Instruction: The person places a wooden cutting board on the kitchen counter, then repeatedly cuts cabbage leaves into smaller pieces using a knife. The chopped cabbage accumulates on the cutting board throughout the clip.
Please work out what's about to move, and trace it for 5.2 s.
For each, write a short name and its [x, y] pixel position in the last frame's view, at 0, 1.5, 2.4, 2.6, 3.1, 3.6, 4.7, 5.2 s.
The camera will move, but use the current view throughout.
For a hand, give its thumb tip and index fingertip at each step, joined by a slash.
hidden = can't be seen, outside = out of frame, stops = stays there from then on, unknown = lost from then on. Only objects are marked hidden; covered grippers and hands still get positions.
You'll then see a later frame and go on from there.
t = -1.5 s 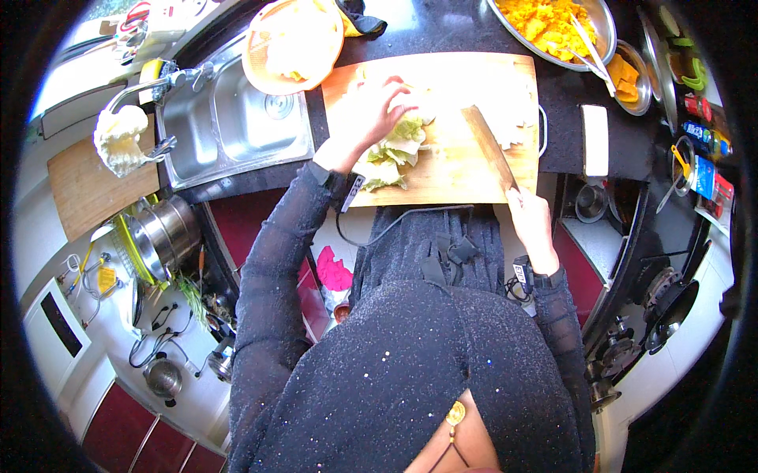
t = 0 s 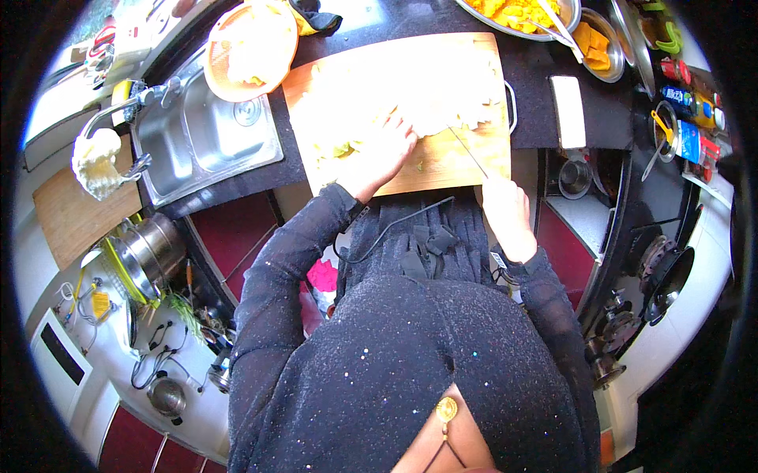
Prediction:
large kitchen knife: [470, 155] [453, 131] [460, 131] [449, 134] [454, 131] [461, 141] [457, 138] [467, 144]
pale leafy vegetable piece: [424, 125] [417, 132] [354, 164] [354, 171] hidden hidden hidden hidden
left hand: [412, 140]/[414, 129] [403, 152]/[410, 136] [348, 175]/[357, 162] [347, 190]/[352, 172] [364, 99]/[363, 81] [367, 114]/[367, 102] [341, 107]/[336, 89] [426, 124]/[424, 103]
right hand: [488, 180]/[490, 183] [466, 164]/[463, 162] [476, 165]/[479, 161] [471, 169]/[477, 168] [477, 167]/[481, 166] [478, 177]/[479, 180] [475, 175]/[478, 169] [482, 175]/[483, 177]

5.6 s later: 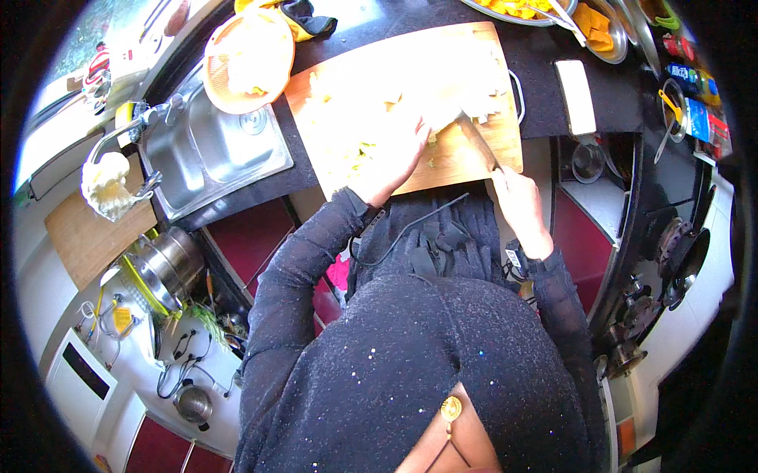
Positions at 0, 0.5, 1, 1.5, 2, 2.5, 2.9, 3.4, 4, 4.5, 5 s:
large kitchen knife: [478, 143] [469, 148] [468, 155] [468, 150] [459, 148] [481, 122] [469, 126] [465, 129] [465, 129] [471, 134] [487, 137]
pale leafy vegetable piece: [436, 121] [434, 131] [434, 137] [436, 134] [430, 140] [359, 165] [356, 169] [360, 167] hidden hidden hidden
left hand: [430, 131]/[424, 126] [429, 142]/[425, 137] [426, 144]/[427, 138] [428, 135]/[426, 124] [427, 134]/[428, 123] [373, 161]/[371, 147] [357, 181]/[348, 167] [357, 178]/[353, 165] [348, 156]/[342, 141] [350, 118]/[346, 112] [451, 136]/[449, 134]

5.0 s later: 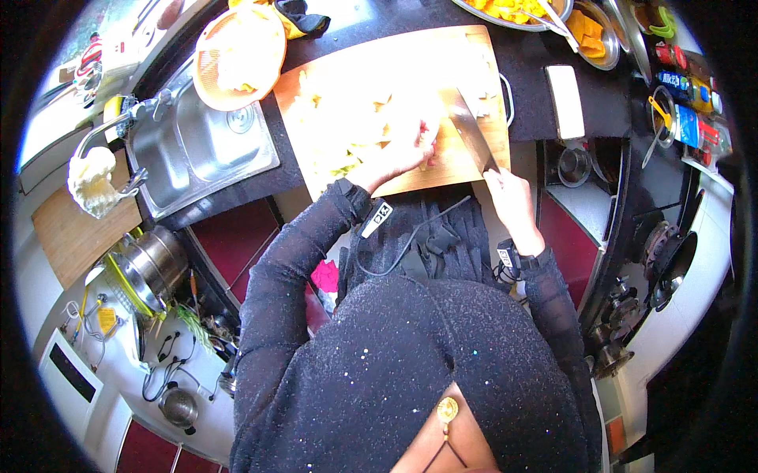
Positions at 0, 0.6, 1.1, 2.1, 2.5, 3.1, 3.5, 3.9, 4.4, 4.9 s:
large kitchen knife: [475, 140] [458, 160] [474, 127] [457, 129] [456, 129] [459, 129] [472, 131] [461, 155] [455, 145] [462, 128]
pale leafy vegetable piece: [429, 140] [425, 131] [347, 171] [353, 171] hidden hidden hidden hidden hidden hidden
pale leafy vegetable piece: hidden hidden hidden hidden hidden hidden [417, 125] [425, 129] [424, 125] [327, 178]
left hand: [439, 138]/[437, 135] [427, 131]/[418, 130] [356, 176]/[352, 165] [350, 187]/[352, 169] [356, 197]/[348, 171] [321, 141]/[313, 137] [412, 139]/[410, 130] [424, 139]/[424, 130] [426, 140]/[427, 125] [324, 179]/[324, 168]
right hand: [490, 172]/[489, 174] [480, 191]/[480, 186] [492, 163]/[494, 166] [480, 161]/[489, 167] [479, 161]/[487, 167] [482, 162]/[487, 164] [492, 165]/[493, 164] [488, 185]/[489, 180] [483, 171]/[486, 173] [488, 163]/[493, 167]

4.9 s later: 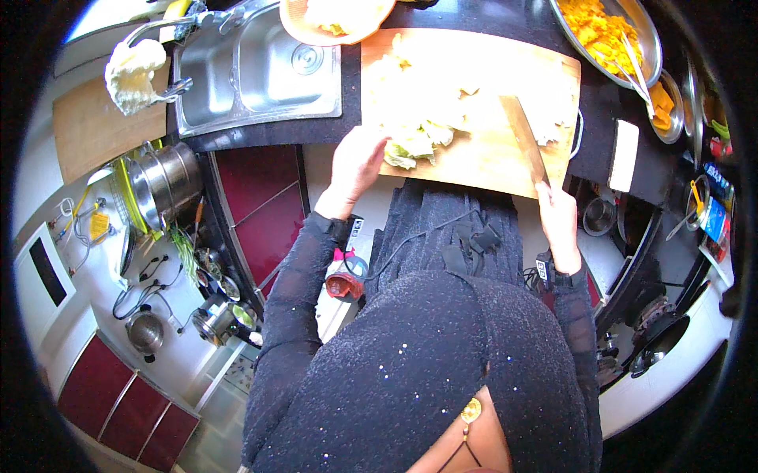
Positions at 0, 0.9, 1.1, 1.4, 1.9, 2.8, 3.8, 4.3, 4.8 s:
large kitchen knife: [527, 144] [523, 150] [530, 150] [533, 151] [524, 166] [519, 141] [519, 152] [510, 162] [533, 154]
pale leafy vegetable piece: hidden [372, 81] [385, 72] [510, 111] [499, 120] [493, 121] [488, 130] [486, 129] hidden
left hand: [384, 145]/[390, 134] [366, 96]/[366, 90] [386, 82]/[379, 72] [486, 116]/[489, 104] [481, 124]/[488, 114] [481, 122]/[485, 111] [477, 130]/[478, 123] [479, 124]/[476, 119] [423, 106]/[421, 96]
right hand: [541, 184]/[542, 190] [537, 190]/[537, 190] [542, 189]/[541, 190] [542, 188]/[540, 191] [538, 198]/[536, 195] [525, 175]/[524, 175] [525, 189]/[524, 189] [524, 202]/[525, 203] [538, 191]/[538, 190]

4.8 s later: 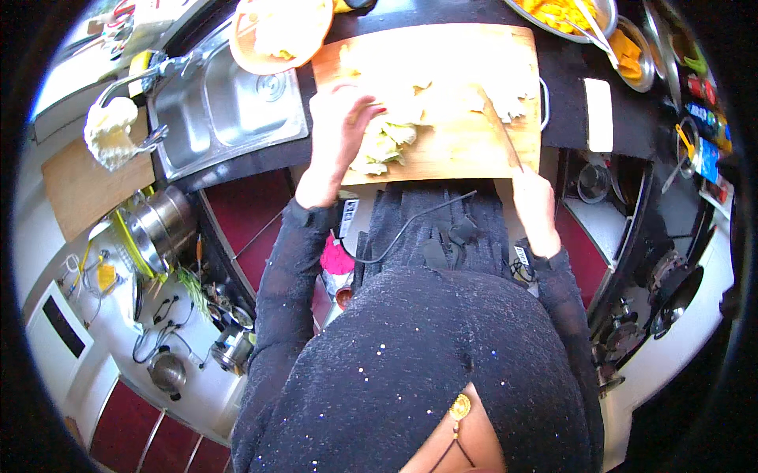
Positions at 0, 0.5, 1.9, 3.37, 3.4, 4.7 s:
large kitchen knife: [503, 134] [489, 127] [498, 132] [487, 137] [487, 138] [476, 137]
pale leafy vegetable piece: hidden hidden [422, 94] [456, 124] [456, 124] [444, 132]
left hand: [380, 111]/[375, 102] [368, 154]/[351, 125] [418, 101]/[415, 90] [442, 123]/[442, 116] [442, 124]/[441, 117] [432, 137]/[437, 131]
right hand: [515, 170]/[516, 169] [511, 163]/[514, 165] [515, 168]/[517, 167] [499, 168]/[501, 173] [499, 171]/[501, 176] [494, 170]/[494, 171]

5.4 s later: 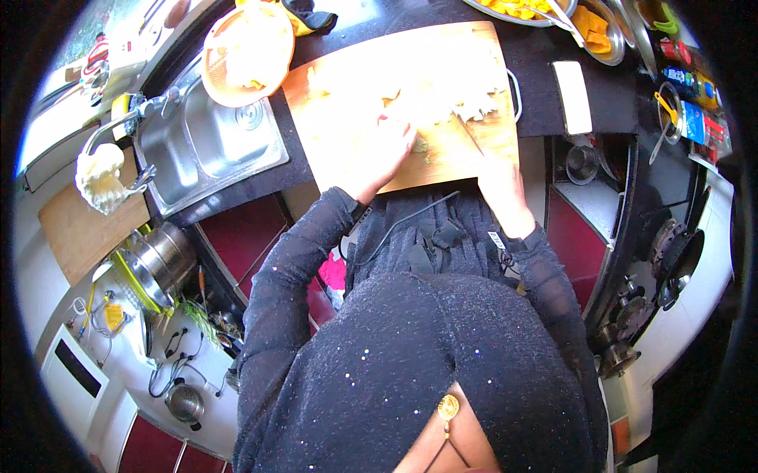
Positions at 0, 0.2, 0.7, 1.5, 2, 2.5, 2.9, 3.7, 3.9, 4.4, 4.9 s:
large kitchen knife: [468, 131] [498, 125] [508, 111] [466, 137] [471, 120] [468, 129] [466, 145] [459, 148] [455, 142] [454, 154] [455, 152]
pale leafy vegetable piece: hidden hidden hidden hidden hidden [387, 106] [431, 118] [429, 125] [428, 125] [419, 128] [427, 126]
left hand: [408, 138]/[407, 128] [413, 126]/[410, 120] [442, 113]/[434, 99] [362, 90]/[364, 60] [359, 135]/[362, 120] [375, 118]/[374, 104] [424, 109]/[425, 117] [415, 126]/[417, 125] [416, 127]/[419, 127] [405, 145]/[409, 138] [418, 144]/[420, 129]
right hand: [482, 162]/[480, 161] [507, 155]/[504, 153] [516, 141]/[513, 143] [497, 168]/[499, 171] [496, 154]/[498, 156] [494, 163]/[494, 160] [494, 180]/[493, 174] [482, 177]/[485, 178] [476, 168]/[479, 170] [478, 180]/[481, 182] [479, 182]/[482, 182]

